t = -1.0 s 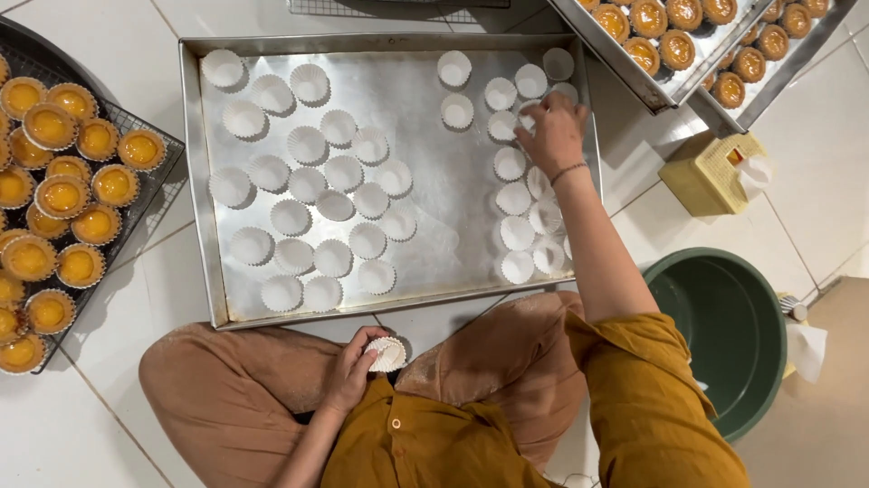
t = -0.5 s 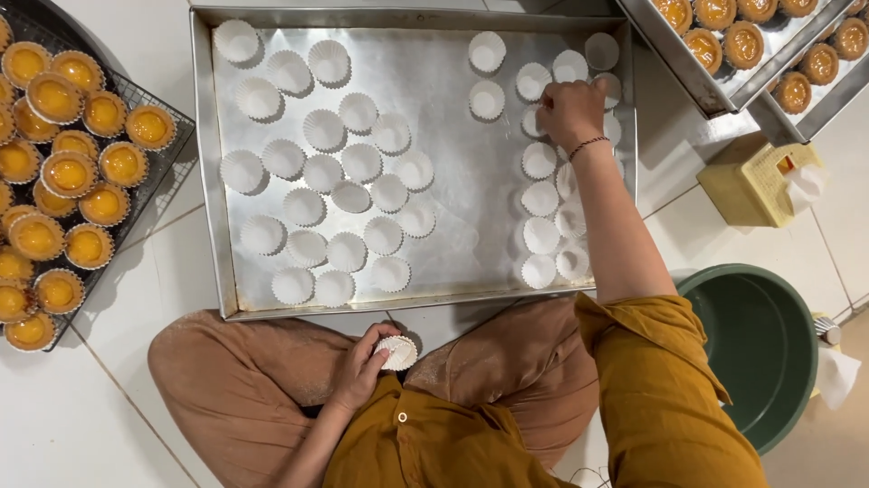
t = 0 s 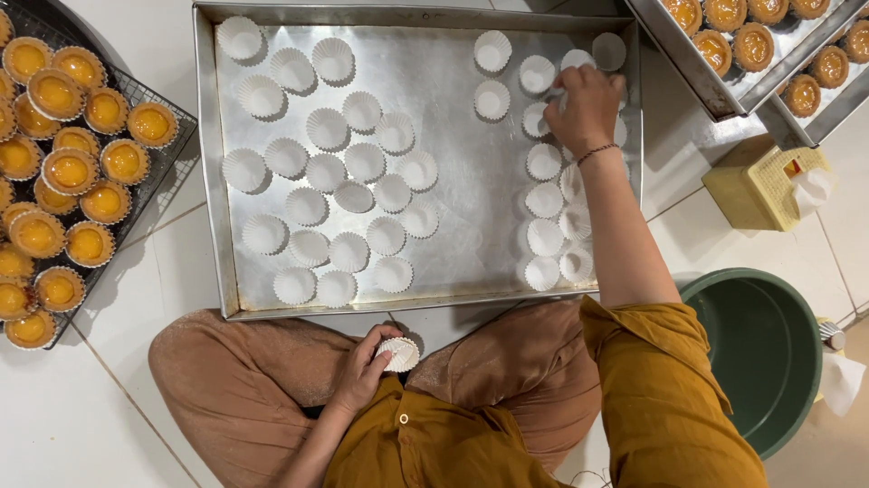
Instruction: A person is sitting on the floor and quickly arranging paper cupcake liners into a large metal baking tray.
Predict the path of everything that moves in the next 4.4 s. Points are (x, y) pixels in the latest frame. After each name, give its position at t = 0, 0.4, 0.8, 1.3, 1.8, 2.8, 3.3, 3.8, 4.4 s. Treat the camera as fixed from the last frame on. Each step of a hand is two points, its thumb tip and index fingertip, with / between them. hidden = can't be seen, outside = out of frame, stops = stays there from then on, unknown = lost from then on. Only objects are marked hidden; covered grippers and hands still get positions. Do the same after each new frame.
white paper cupcake liner: (492, 50) (492, 50) (505, 52) (513, 50) stops
white paper cupcake liner: (492, 100) (490, 99) (513, 94) stops
right hand: (555, 100)/(554, 89) (493, 90)/(497, 58) (507, 86)/(512, 58) (533, 83)/(523, 56) (478, 91)/(479, 66) (544, 104)/(533, 94) (551, 92)/(549, 81) (597, 109)/(625, 77) (549, 117)/(595, 87)

